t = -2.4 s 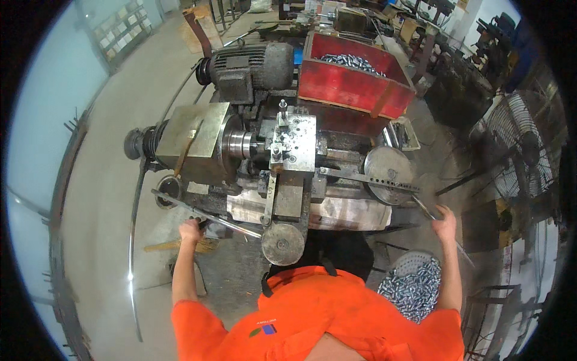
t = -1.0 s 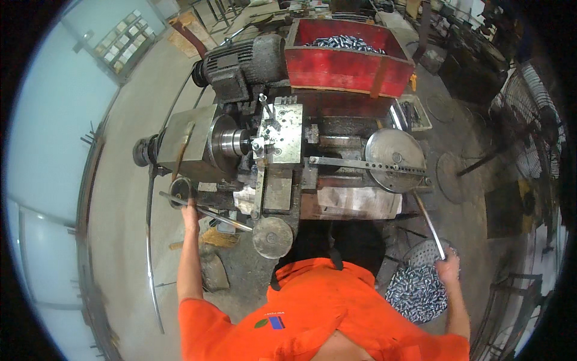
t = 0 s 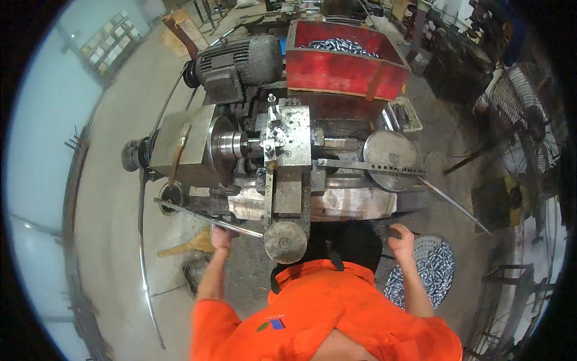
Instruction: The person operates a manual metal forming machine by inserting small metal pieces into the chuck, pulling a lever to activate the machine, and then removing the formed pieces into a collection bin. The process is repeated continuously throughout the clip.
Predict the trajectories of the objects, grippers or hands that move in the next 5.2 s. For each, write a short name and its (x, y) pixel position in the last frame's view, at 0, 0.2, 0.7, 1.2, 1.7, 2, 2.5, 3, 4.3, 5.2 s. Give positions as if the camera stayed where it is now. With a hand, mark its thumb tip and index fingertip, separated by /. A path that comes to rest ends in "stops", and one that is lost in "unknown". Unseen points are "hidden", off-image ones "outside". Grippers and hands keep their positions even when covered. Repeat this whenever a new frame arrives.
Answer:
long curved chuck lever: (141, 221) (141, 221) (142, 227) (154, 230) (157, 229) (157, 229) (157, 229) (157, 229) (157, 229) (135, 227)
small metal piece: (252, 144) (252, 144) (257, 142) (241, 143) (331, 34) hidden hidden hidden hidden hidden
small metal piece: hidden hidden hidden hidden hidden hidden (398, 258) (402, 248) (252, 140) (250, 144)
left hand: (228, 226)/(220, 228) (221, 233)/(212, 228) (149, 243)/(143, 237) (158, 266)/(163, 279) (181, 241)/(173, 236) (239, 207)/(242, 199) (236, 209)/(238, 200) (248, 211)/(247, 204) (155, 268)/(148, 267) (143, 243)/(138, 240)
right hand: (392, 238)/(393, 226) (386, 217)/(384, 204) (264, 159)/(262, 149) (248, 160)/(249, 152) (332, 89)/(326, 56) (416, 195)/(416, 176) (398, 264)/(399, 259) (403, 255)/(407, 255) (259, 153)/(255, 150) (315, 160)/(296, 136)

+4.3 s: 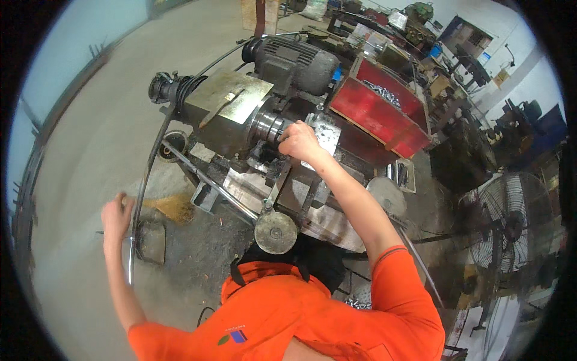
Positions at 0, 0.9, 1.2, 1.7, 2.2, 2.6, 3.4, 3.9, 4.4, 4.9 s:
long curved chuck lever: (143, 185) (130, 152) (133, 154) (133, 154) (133, 154) (133, 154) (133, 154) (133, 154) (133, 160) (151, 154)
steel carriage feed lever: (422, 266) (422, 266) (429, 268) (409, 277) (370, 277) (379, 277) (423, 266) stops
lathe carriage with steel tool block: (323, 137) (323, 137) (323, 137) (312, 146) (314, 143) stops
small metal piece: (285, 133) (281, 135) (281, 135) (281, 135) (281, 135) (281, 135) (281, 135) (281, 135) (275, 133) (357, 81)
left hand: (131, 201)/(124, 197) (127, 171)/(123, 166) (197, 204)/(194, 198) (170, 170)/(170, 167) (189, 158)/(187, 156) (184, 157)/(180, 157) (204, 196)/(193, 198) (201, 203)/(192, 197) (121, 190)/(114, 196) (144, 202)/(134, 202)
right hand: (286, 146)/(283, 142) (336, 173)/(331, 147) (406, 241)/(412, 226) (406, 295)/(414, 290) (351, 315)/(348, 309) (367, 313)/(370, 308) (366, 282)/(374, 272) (375, 224)/(378, 210) (279, 147)/(280, 142) (346, 115)/(347, 95)

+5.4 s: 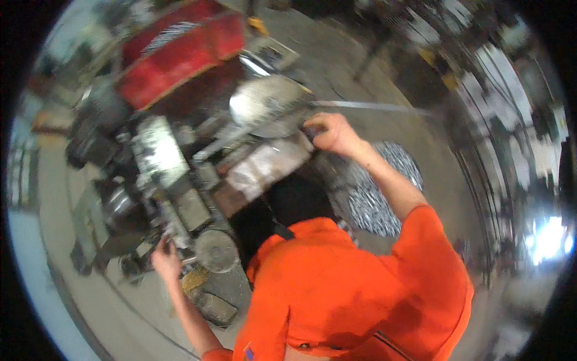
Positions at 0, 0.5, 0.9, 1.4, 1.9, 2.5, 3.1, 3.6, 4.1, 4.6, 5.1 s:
long curved chuck lever: (126, 305) (126, 305) (126, 305) (126, 305) (126, 305) (126, 305) (139, 308) (125, 302) (127, 309) stops
steel carriage feed lever: (371, 106) (371, 106) (371, 106) (371, 106) (371, 106) (371, 106) (371, 106) (371, 106) (371, 106) (379, 104) (358, 151)
small metal piece: hidden (371, 180) (367, 174) (371, 169) (216, 200) (178, 218) (139, 179) (144, 173) (140, 183) stops
left hand: (171, 241)/(166, 238) (165, 240)/(164, 242) (161, 240)/(163, 243) (170, 243)/(166, 240) (218, 205)/(218, 211) (184, 233)/(183, 222) (180, 333)/(178, 338) (152, 344)/(150, 344) (179, 272)/(171, 272) (168, 273)/(161, 272) (140, 267)/(143, 266)
right hand: (318, 139)/(308, 124) (375, 193)/(371, 187) (375, 187)/(367, 181) (371, 179)/(370, 173) (250, 221)/(221, 211) (203, 222)/(185, 224) (150, 187)/(145, 186) (154, 183)/(148, 180) (217, 142)/(197, 135) (381, 115)/(377, 99) (378, 178)/(374, 173)

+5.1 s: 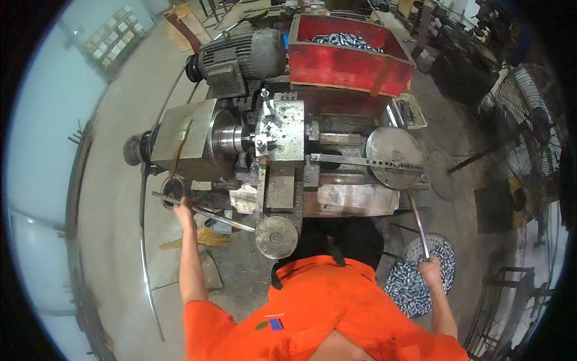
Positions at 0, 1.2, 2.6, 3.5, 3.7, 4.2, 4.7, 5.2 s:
long curved chuck lever: (142, 215) (142, 215) (146, 217) (153, 208) (152, 210) (153, 215) stops
steel carriage feed lever: (422, 235) (460, 207) (453, 220) stops
small metal piece: (250, 138) (250, 138) (250, 134) (254, 134) (306, 39) hidden hidden hidden
left hand: (185, 195)/(187, 196) (176, 201)/(184, 202) (152, 248)/(149, 257) (169, 253)/(165, 257) (169, 244)/(169, 243) (152, 233)/(157, 232) (140, 232)/(145, 228) (139, 233)/(146, 230)
right hand: (422, 266)/(422, 260) (452, 211)/(465, 194) (252, 145)/(254, 138) (259, 140)/(263, 131) (313, 69)/(306, 52) (438, 219)/(440, 207) (400, 270)/(401, 270) (400, 273)/(401, 267)

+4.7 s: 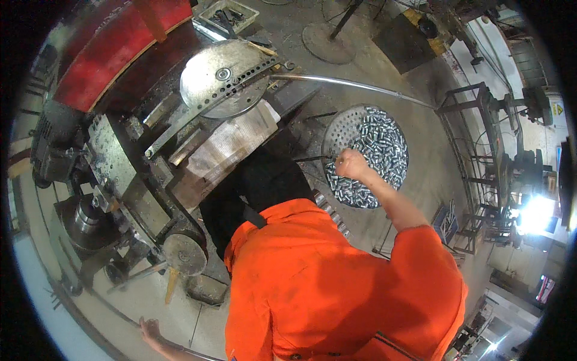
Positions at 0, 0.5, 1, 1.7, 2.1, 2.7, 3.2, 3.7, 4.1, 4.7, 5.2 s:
steel carriage feed lever: (356, 85) (356, 85) (356, 85) (356, 85) (356, 85) (356, 85) (356, 85) (356, 85) (361, 90) (345, 97) (314, 136)
lathe carriage with steel tool block: (112, 158) (112, 158) (112, 158) (112, 158) (112, 158) (112, 158) (112, 158) (112, 158) (112, 158) (128, 142) (118, 151)
small metal piece: (338, 161) (339, 156) (267, 161) (169, 222) (139, 238) (97, 190) stops
left hand: (138, 323)/(137, 316) (138, 325)/(139, 317) (148, 251)/(142, 241) (161, 217)/(184, 225) (135, 235)/(154, 237) (164, 343)/(156, 341) (167, 341)/(165, 342) (138, 323)/(132, 324) (164, 268)/(157, 265) (120, 271)/(124, 268) (121, 271)/(122, 270)
right hand: (338, 166)/(340, 164) (342, 167)/(339, 161) (291, 183)/(271, 169) (206, 234)/(176, 233) (166, 249)/(153, 244) (108, 194)/(105, 192) (105, 193)/(106, 187) (113, 199)/(100, 199) (275, 90)/(259, 74) (376, 122)/(381, 118) (343, 187)/(336, 179)

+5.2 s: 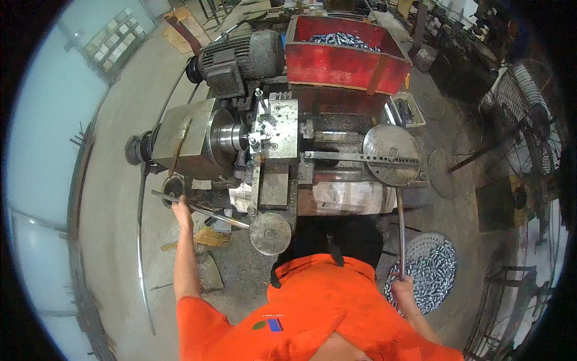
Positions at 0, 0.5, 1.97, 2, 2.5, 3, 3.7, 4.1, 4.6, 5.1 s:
long curved chuck lever: (140, 215) (140, 215) (140, 215) (140, 215) (155, 213) (152, 217) stops
steel carriage feed lever: (401, 236) (446, 208) (457, 207) stops
small metal piece: (248, 137) (248, 137) (242, 135) (237, 137) (255, 120) hidden hidden hidden hidden hidden
small metal piece: hidden hidden hidden hidden hidden hidden (404, 260) (420, 239) (286, 194) (263, 180)
left hand: (180, 193)/(182, 194) (185, 194)/(188, 194) (133, 228)/(131, 227) (127, 235)/(125, 236) (167, 250)/(165, 258) (222, 203)/(219, 193) (230, 195)/(228, 194) (233, 197)/(233, 195) (285, 193)/(283, 200) (262, 191)/(267, 194)
right hand: (394, 284)/(392, 276) (460, 230)/(465, 222) (249, 148)/(248, 140) (245, 148)/(244, 141) (257, 135)/(263, 127) (385, 139)/(379, 113) (408, 258)/(413, 259) (418, 245)/(416, 239) (297, 227)/(284, 211) (280, 195)/(268, 186)

